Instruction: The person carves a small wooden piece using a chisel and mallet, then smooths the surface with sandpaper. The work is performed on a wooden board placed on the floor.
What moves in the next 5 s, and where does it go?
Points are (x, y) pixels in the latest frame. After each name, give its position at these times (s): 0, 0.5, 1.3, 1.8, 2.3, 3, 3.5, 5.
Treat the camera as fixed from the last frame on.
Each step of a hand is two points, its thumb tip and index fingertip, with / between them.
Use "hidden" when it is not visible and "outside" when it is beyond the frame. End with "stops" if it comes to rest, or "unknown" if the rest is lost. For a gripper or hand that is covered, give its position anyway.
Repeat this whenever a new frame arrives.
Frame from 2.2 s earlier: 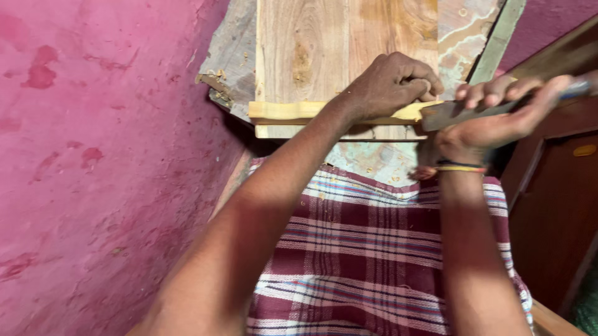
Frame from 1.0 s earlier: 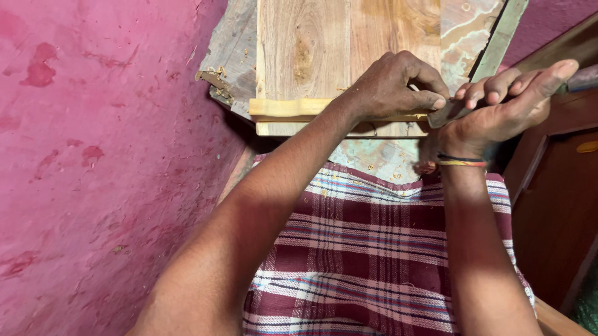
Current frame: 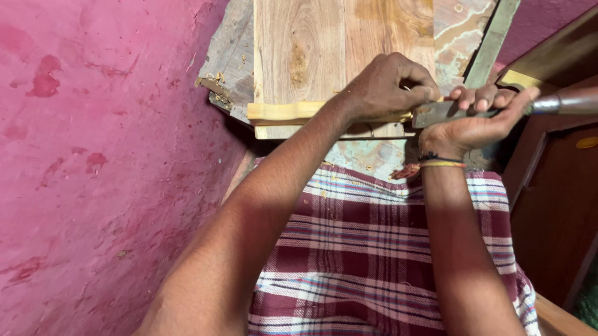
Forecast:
wide chisel with wooden handle and blue band: (512, 106) (576, 104) (551, 90) (529, 87) (519, 87) (516, 105) (526, 114) (538, 120)
left hand: (433, 94)/(434, 95) (414, 124)/(412, 116) (414, 119)/(412, 116) (418, 83)/(421, 99) (433, 117)/(432, 105) (428, 111)/(429, 105) (426, 110)/(425, 105) (429, 94)/(408, 106)
right hand: (541, 96)/(500, 104) outside/(572, 106) outside/(558, 67) (561, 62)/(555, 53) (544, 63)/(553, 54) (577, 103)/(518, 104) (565, 99)/(510, 120) outside/(534, 124)

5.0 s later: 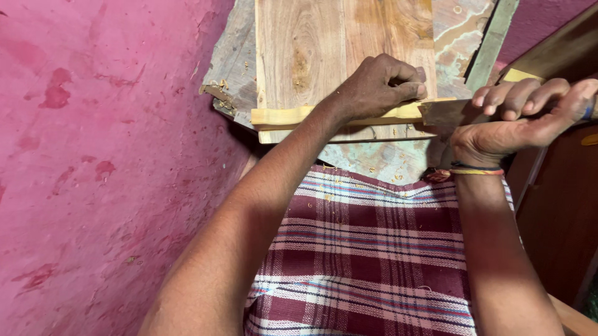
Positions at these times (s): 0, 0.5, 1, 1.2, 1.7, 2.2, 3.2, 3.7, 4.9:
wide chisel with wooden handle and blue band: (533, 110) (527, 114) (521, 119) (522, 121) (526, 115) (525, 112) (521, 135) stops
left hand: (424, 89)/(405, 101) (426, 106)/(421, 105) (425, 108)/(423, 103) (427, 107)/(425, 104) (416, 82)/(422, 85) (430, 105)/(427, 101) (414, 121)/(421, 98) (417, 141)/(381, 90) (415, 131)/(391, 90)
right hand: (594, 100)/(530, 115) (573, 99)/(520, 112) (554, 99)/(510, 126) (545, 99)/(509, 119) (592, 105)/(531, 113) (572, 97)/(525, 105) (444, 123)/(441, 120) (440, 120)/(436, 120) (441, 120)/(435, 119)

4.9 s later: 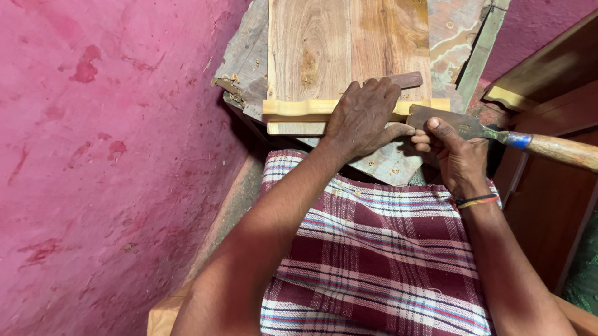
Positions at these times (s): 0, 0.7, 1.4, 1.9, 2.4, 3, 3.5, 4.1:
wide chisel with wooden handle and blue band: (503, 137) (502, 145) (507, 124) (431, 90) (314, 146) (342, 150) (344, 157) (345, 169)
wooden board with scalloped yellow rails: (349, 57) (350, 55) (357, 36) (357, 36) (357, 36) (365, 32) stops
left hand: (412, 131)/(390, 93) (409, 130)/(391, 94) (436, 119)/(438, 57) (419, 183)/(472, 129) (378, 156)/(356, 134) (393, 139)/(376, 127) (388, 146)/(376, 135) (391, 154)/(383, 141)
right hand: (435, 121)/(429, 121) (437, 123)/(432, 123) (437, 157)/(433, 156) (409, 171)/(400, 162) (574, 83)/(541, 84) (438, 141)/(440, 101) (414, 143)/(440, 99) (406, 139)/(428, 114)

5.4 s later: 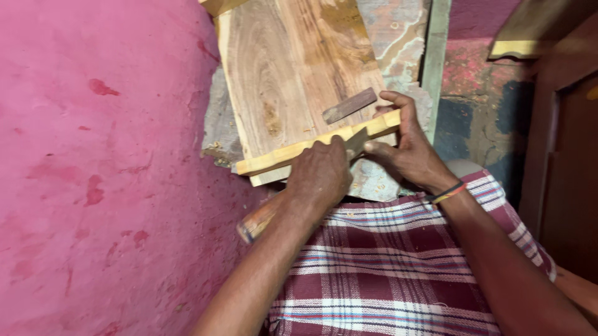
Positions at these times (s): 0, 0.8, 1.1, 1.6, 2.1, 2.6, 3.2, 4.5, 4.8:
left hand: (345, 160)/(333, 152) (348, 170)/(335, 161) (349, 169)/(336, 160) (349, 159)/(335, 158) (342, 175)/(332, 163) (352, 169)/(338, 164) (350, 158)/(336, 166) (346, 166)/(339, 160) (352, 161)/(346, 157)
right hand: (364, 148)/(384, 93) (363, 148)/(379, 110) (364, 149)/(380, 117) stops

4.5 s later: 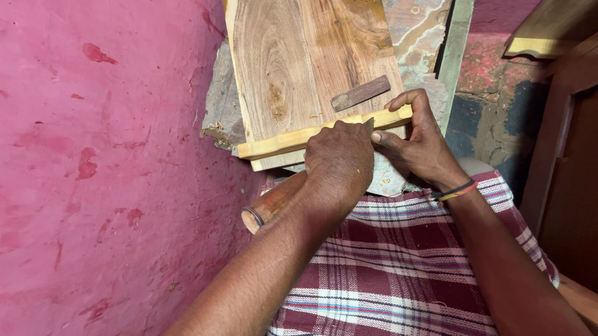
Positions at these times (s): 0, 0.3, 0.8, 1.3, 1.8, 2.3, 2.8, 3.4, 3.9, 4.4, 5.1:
wide chisel with wooden handle and blue band: (314, 175) (318, 179) (308, 176) (305, 159) (311, 174) (300, 185) (287, 185) (282, 184) (282, 184) (288, 179) (299, 188)
wooden board with scalloped yellow rails: (309, 59) (311, 60) (308, 63) (308, 66) (309, 65) (305, 65) (303, 68) (298, 67) (293, 67) stops
left hand: (357, 156)/(350, 148) (364, 150)/(357, 145) (352, 155)/(346, 149) (359, 154)/(349, 137) (363, 147)/(346, 151) (332, 144)/(331, 155) (316, 145)/(315, 152) (309, 146)/(307, 152) (310, 149)/(306, 153) (313, 147)/(311, 150) (343, 174)/(332, 186)
right hand: (374, 137)/(394, 109) (374, 135)/(395, 108) (373, 139)/(396, 115) (375, 139)/(395, 116) (379, 136)/(395, 115) (394, 141)/(393, 109) (384, 121)/(390, 109) (389, 127)/(398, 100) (419, 100)/(406, 92) (431, 107)/(434, 103) (379, 164)/(377, 162)

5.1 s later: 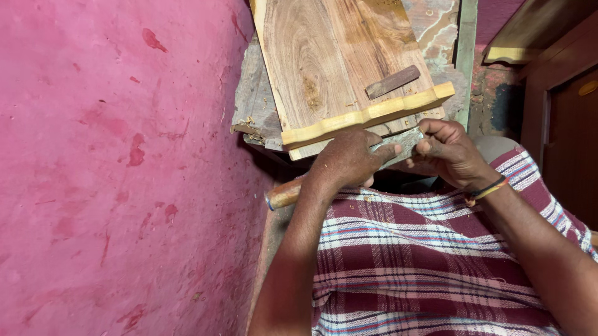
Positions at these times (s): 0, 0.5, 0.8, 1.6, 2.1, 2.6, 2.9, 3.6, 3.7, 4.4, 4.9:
wide chisel with wooden handle and blue band: (344, 170) (343, 173) (341, 166) outside (435, 2) (434, 4) (433, 7) (430, 7) stops
wooden board with scalloped yellow rails: (337, 53) (337, 53) (337, 53) (342, 40) (340, 46) (340, 45) (341, 46) (339, 46) (339, 47) (338, 50) (339, 53)
left hand: (400, 146)/(382, 164) (405, 166)/(378, 175) (403, 166)/(378, 160) (355, 139)/(334, 106) (350, 143)/(333, 113) (350, 143)/(334, 115) (351, 142)/(334, 115) (352, 137)/(336, 118) (351, 137)/(334, 119) (341, 140)/(334, 123) (344, 142)/(335, 122)
right hand: (422, 143)/(417, 143) (443, 143)/(412, 154) (425, 166)/(408, 165) (468, 40)/(463, 37) (455, 40)/(457, 30) (445, 54)/(464, 29) (439, 59)/(460, 34) (434, 58)/(458, 34) (437, 55)/(459, 33) (452, 55)/(422, 73) (421, 64)/(418, 59)

